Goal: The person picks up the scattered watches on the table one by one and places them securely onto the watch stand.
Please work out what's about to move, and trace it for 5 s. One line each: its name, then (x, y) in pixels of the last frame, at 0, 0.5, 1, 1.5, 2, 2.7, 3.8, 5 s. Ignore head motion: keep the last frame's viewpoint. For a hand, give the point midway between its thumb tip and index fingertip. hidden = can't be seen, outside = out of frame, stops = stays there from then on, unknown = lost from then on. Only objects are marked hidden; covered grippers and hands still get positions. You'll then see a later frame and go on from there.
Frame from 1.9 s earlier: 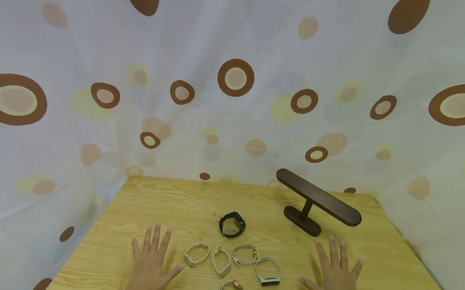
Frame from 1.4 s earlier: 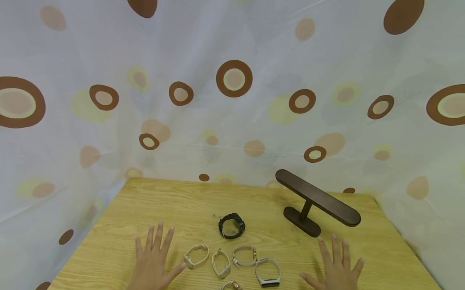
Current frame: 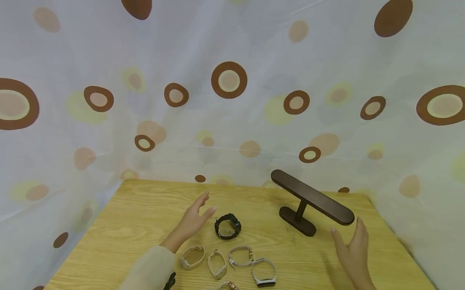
dark wooden T-shaped watch stand: (307, 197) (307, 197) (307, 196) (307, 197) (305, 198) (304, 199) (303, 199) (290, 197)
left hand: (219, 197) (240, 181) (254, 180) (257, 182) (261, 183) (268, 183) (272, 184) (258, 187)
right hand: (348, 218) (353, 207) (352, 209) (352, 209) (351, 206) (352, 204) (351, 203) (335, 198)

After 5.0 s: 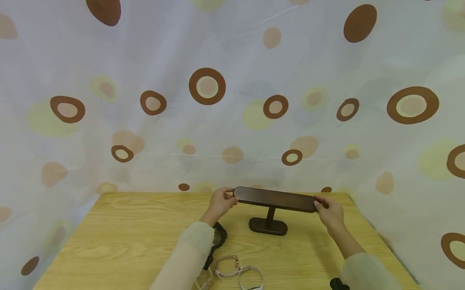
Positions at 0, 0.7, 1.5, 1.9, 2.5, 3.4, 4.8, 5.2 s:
dark wooden T-shaped watch stand: (274, 201) (259, 199) (242, 199) (239, 199) stops
left hand: (242, 192) (228, 192) (212, 194) (208, 196) (206, 195) (206, 194) (222, 218) (221, 220)
right hand: (317, 198) (301, 194) (284, 191) (281, 191) (280, 191) (280, 191) (233, 228) (231, 230)

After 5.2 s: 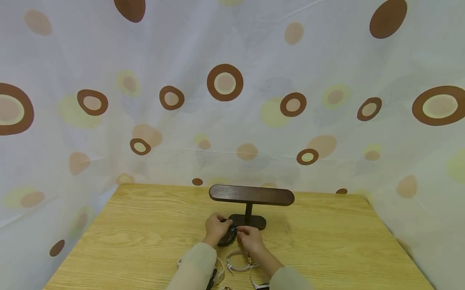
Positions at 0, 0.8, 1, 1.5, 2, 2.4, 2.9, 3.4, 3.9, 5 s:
black sports watch: (228, 234) (228, 229) (229, 228) (236, 229) (239, 232) (242, 233) (244, 235) (248, 237) (261, 238) (286, 234)
left hand: (233, 216) (230, 215) (230, 216) (236, 218) (240, 221) (242, 223) (245, 225) (238, 224) (219, 214) (229, 196)
right hand: (243, 227) (240, 223) (240, 224) (244, 225) (245, 228) (247, 230) (249, 231) (253, 233) (266, 233) (289, 232)

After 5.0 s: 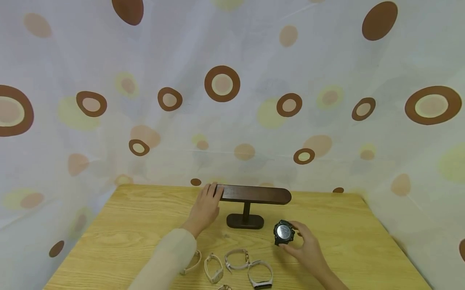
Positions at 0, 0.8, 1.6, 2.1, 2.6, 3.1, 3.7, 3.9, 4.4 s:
black sports watch: (283, 232) (295, 215) (295, 197) (286, 195) (280, 195) (272, 195) (265, 195) (263, 195) (258, 194)
right hand: (286, 230) (300, 212) (298, 193) (289, 191) (283, 192) (275, 192) (269, 192) (267, 192) (262, 192)

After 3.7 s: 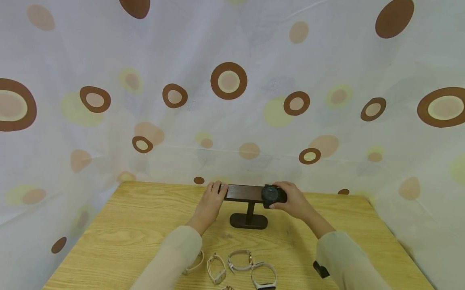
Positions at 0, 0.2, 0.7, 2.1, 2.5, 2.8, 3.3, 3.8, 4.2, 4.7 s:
white-faced rose-gold watch with pale strap: (240, 260) (240, 260) (240, 260) (240, 260) (240, 260) (246, 261) (249, 255) (251, 246) (250, 241) (247, 240)
left hand: (229, 191) (229, 191) (229, 191) (227, 210) (251, 236) (254, 240) (256, 245) (256, 235) stops
right hand: (274, 193) (272, 193) (268, 193) (277, 220) (261, 243) (258, 245) (257, 246) (259, 237) (257, 234) (255, 231)

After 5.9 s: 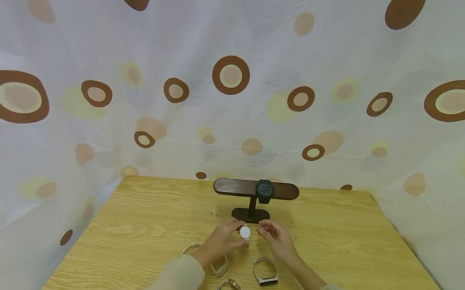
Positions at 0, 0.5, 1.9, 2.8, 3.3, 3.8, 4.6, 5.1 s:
white-faced rose-gold watch with pale strap: (245, 233) (249, 233) (256, 247) (234, 219) (218, 205) (212, 201) (212, 185) (217, 185)
left hand: (252, 230) (256, 232) (257, 241) (237, 218) (222, 204) (216, 200) (217, 185) (221, 185)
right hand: (264, 223) (257, 224) (258, 231) (284, 211) (291, 196) (283, 193) stops

